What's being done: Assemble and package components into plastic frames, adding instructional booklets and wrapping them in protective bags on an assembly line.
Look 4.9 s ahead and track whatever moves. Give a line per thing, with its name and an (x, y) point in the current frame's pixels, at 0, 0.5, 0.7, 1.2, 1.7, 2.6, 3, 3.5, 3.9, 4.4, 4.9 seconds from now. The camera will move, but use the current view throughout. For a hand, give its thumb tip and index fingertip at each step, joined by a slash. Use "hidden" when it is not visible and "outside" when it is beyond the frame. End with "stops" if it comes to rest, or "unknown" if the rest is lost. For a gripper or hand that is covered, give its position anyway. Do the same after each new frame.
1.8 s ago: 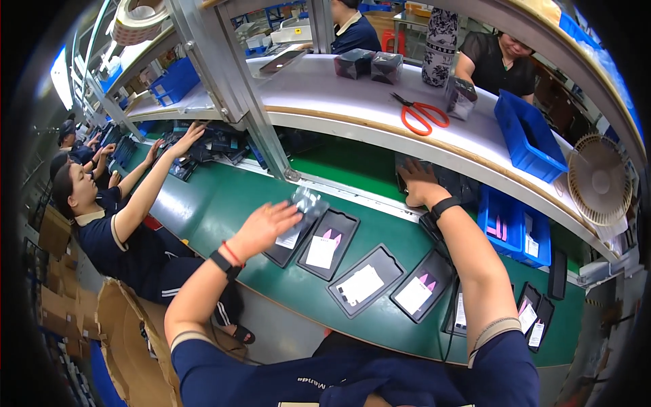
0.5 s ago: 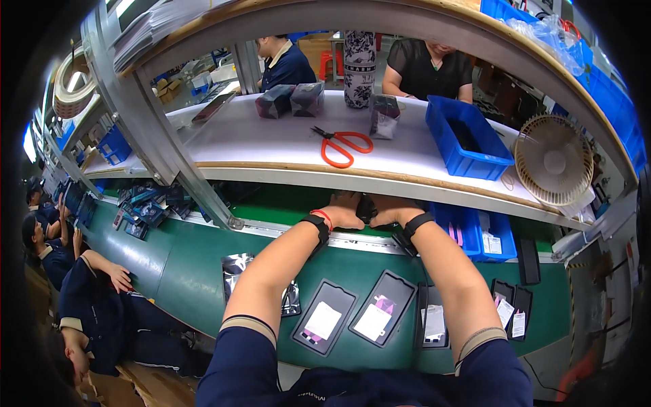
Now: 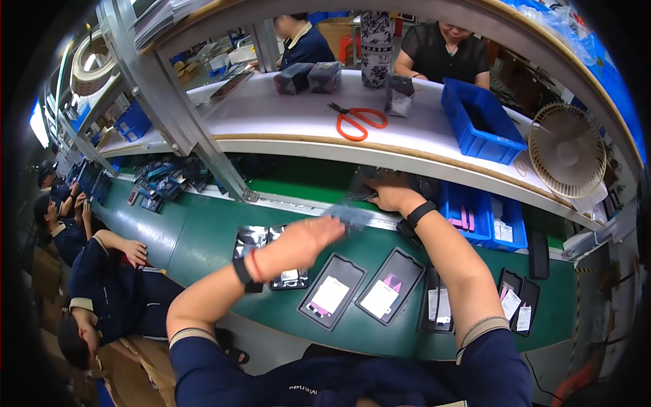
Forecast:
silver anti-static bag with screen: (348, 216) (328, 277) (323, 264) (265, 251) stops
silver anti-static bag with screen: hidden (374, 199) (392, 284) (360, 285) (325, 261) (302, 264) stops
silver anti-static bag with screen: hidden hidden hidden hidden hidden hidden (361, 186) (354, 235) (346, 282) (340, 280) (340, 280)
silver anti-static bag with screen: hidden hidden hidden hidden hidden hidden hidden hidden (376, 173) (391, 297) (379, 300)
black tray with booklet: (390, 285) (390, 285) (377, 303) hidden hidden hidden hidden hidden hidden hidden hidden
black tray with booklet: (437, 303) (437, 303) (437, 303) (440, 304) (349, 282) (349, 282) (349, 282) (349, 282) (349, 282) hidden hidden
black tray with booklet: (468, 297) (468, 297) (468, 297) (483, 305) (389, 298) (389, 298) (389, 298) (389, 298) (389, 298) hidden hidden
black tray with booklet: (509, 296) (509, 296) (509, 296) (509, 296) (465, 294) (424, 296) stops
black tray with booklet: (526, 307) (526, 307) (526, 307) (526, 307) (499, 290) (458, 303) stops
left hand: (322, 243)/(341, 228) (333, 325)/(334, 286) (335, 311)/(326, 271) (334, 325)/(347, 290) (304, 300)/(315, 265) (366, 201)/(377, 177) (344, 209)/(357, 183) (355, 186)/(358, 182) (350, 306)/(360, 282) (358, 266)/(360, 237) (370, 199)/(378, 175)
right hand: (373, 203)/(366, 181) (383, 216)/(366, 197) (392, 304)/(389, 284) (434, 291)/(446, 276) (468, 300)/(501, 287) (401, 216)/(406, 183) (377, 208)/(372, 169) (374, 196)/(366, 176) (381, 185)/(372, 176) (394, 334)/(389, 300) (407, 209)/(406, 198)

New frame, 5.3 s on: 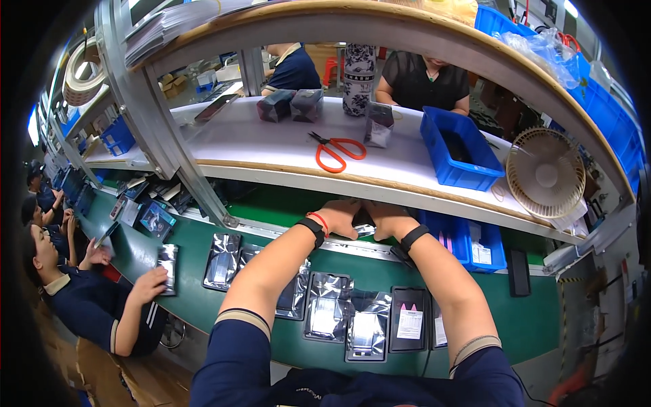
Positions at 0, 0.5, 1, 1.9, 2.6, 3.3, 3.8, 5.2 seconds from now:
silver anti-static bag with screen: hidden (362, 219) (361, 219) (374, 310) (286, 294) stops
silver anti-static bag with screen: hidden hidden (400, 246) (409, 308) (339, 305) stops
red-handled scissors: (336, 152) (336, 152) (336, 152) (336, 152) (349, 154) (439, 255) (428, 327) (420, 337)
clear plastic wrapper bag: (378, 125) (378, 125) (378, 125) (378, 125) (378, 125) (380, 150) (392, 274) (396, 310)
stack of pink and blue adhesive sheets: (378, 126) (378, 126) (378, 126) (378, 126) (378, 126) (380, 150) (393, 274) (396, 310)
left hand: (354, 232)/(358, 208) (355, 225)/(357, 208) (348, 237)/(363, 215) (366, 346)/(376, 311) (299, 202)/(296, 176) (368, 159)/(386, 136) (370, 280)/(394, 270) (385, 319)/(404, 305)
right hand: (380, 232)/(365, 203) (374, 223)/(364, 199) (415, 259)/(403, 245) (403, 341)/(404, 316) (354, 174)/(359, 161) (435, 265)/(441, 254) (416, 339)/(436, 320) (409, 353)/(429, 337)

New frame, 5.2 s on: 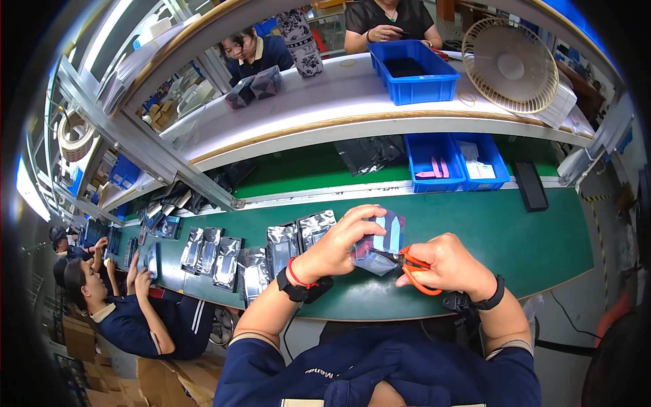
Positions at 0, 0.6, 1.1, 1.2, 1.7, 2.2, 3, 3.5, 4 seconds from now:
red-handled scissors: (412, 268) (366, 247) (342, 98) stops
clear plastic wrapper bag: (378, 242) (341, 232) (325, 232) (333, 232) (373, 248) (378, 243) (390, 245) (398, 260) (390, 255)
stack of pink and blue adhesive sheets: (378, 242) (341, 232) (324, 232) (331, 232) (367, 255) (368, 252) (372, 254) (382, 266) (374, 260)
left hand: (374, 255)/(384, 235) (331, 243)/(332, 222) (331, 249)/(311, 222) (337, 252)/(318, 222) (361, 252)/(364, 235) (358, 243)/(364, 239) (363, 242)/(371, 241) (372, 255)/(379, 251) (367, 248)/(376, 243)
right hand: (400, 286)/(422, 267) (353, 259)/(374, 235) (333, 118)/(347, 109) (322, 210)/(331, 184) (391, 223)/(397, 224) (414, 233)/(412, 219) (431, 222)/(431, 217) (422, 238)/(422, 236) (429, 248)/(419, 241)

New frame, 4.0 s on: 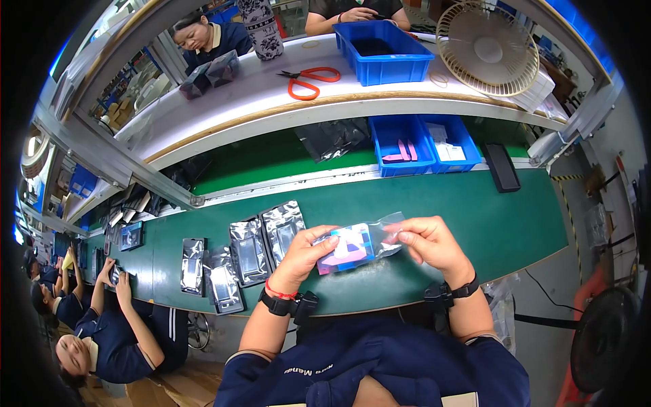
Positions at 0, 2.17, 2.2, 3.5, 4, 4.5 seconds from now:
clear plastic wrapper bag: (361, 243) (377, 206) (378, 207) (341, 211) (349, 231) (357, 220)
stack of pink and blue adhesive sheets: (345, 249) (382, 212) (384, 212) (422, 168) (392, 144) (402, 142)
left hand: (337, 239)/(345, 232) (355, 172)/(356, 176) (351, 172)/(352, 176) (291, 193)/(294, 196) (313, 206)/(318, 209) (320, 207)/(324, 208)
right hand: (402, 235)/(392, 228) (396, 226)/(389, 207) (399, 225)/(392, 207) (425, 170)/(422, 160) (390, 145)/(403, 144) (419, 143)/(417, 147)

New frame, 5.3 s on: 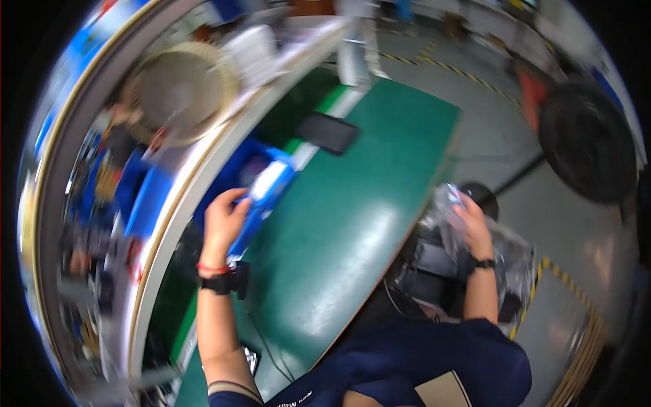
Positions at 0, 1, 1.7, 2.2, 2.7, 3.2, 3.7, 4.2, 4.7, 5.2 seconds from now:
silver anti-static bag with screen: (222, 357) (222, 357) (222, 357) (222, 357) (222, 357) (222, 357) (222, 357) (221, 360) (207, 396) outside
small stack of black trays: (328, 132) (328, 132) (328, 132) (328, 132) (328, 132) (328, 132) (328, 132) (328, 132) (351, 136) (256, 300)
left hand: (247, 202)/(246, 194) (309, 311)/(307, 306) (310, 308)/(309, 304) (311, 307)/(311, 304) (312, 309)/(312, 305) (311, 308)/(312, 305) (312, 307)/(313, 305) (272, 336)/(252, 325) (232, 386)/(219, 375) (248, 296)/(252, 296)
right hand: (454, 208)/(452, 193) (316, 158)/(316, 147) (248, 168)/(244, 152) (258, 163)/(250, 149) (259, 156)/(249, 144) (244, 153)/(232, 142) (251, 183)/(246, 189) (259, 192)/(244, 187) (371, 128)/(375, 124) (293, 308)/(284, 292)

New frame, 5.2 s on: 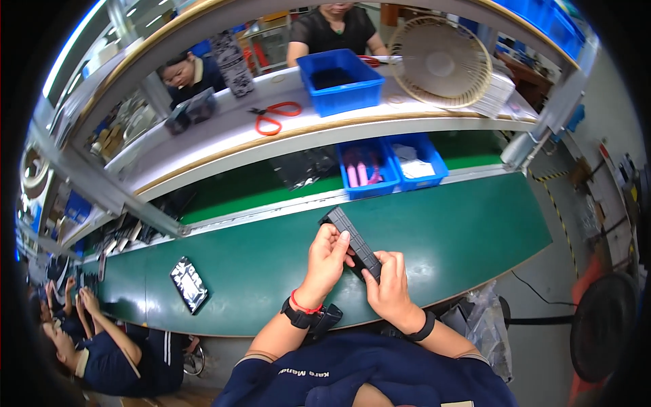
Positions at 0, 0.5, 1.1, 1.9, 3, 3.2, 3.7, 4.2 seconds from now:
small stack of black trays: (352, 242) (318, 255) (324, 270) (344, 270) (331, 254) stops
empty black tray: hidden hidden hidden (396, 248) (374, 268) stops
tall stack of black trays: hidden hidden hidden hidden (450, 327) (450, 325) (442, 313) (442, 313)
left hand: (348, 234)/(347, 236) (321, 253)/(318, 257) (331, 257)/(323, 265) (355, 253)/(346, 263) (322, 278)/(332, 249) (327, 285)/(335, 258) (329, 288)/(337, 265) (327, 288)/(332, 265)
right hand: (369, 272)/(378, 255) (325, 247)/(332, 249) (337, 252)/(336, 257) (426, 228)/(419, 236) (448, 346)/(441, 356) (445, 347)/(441, 356) (438, 341)/(448, 332) (461, 332)/(455, 328)

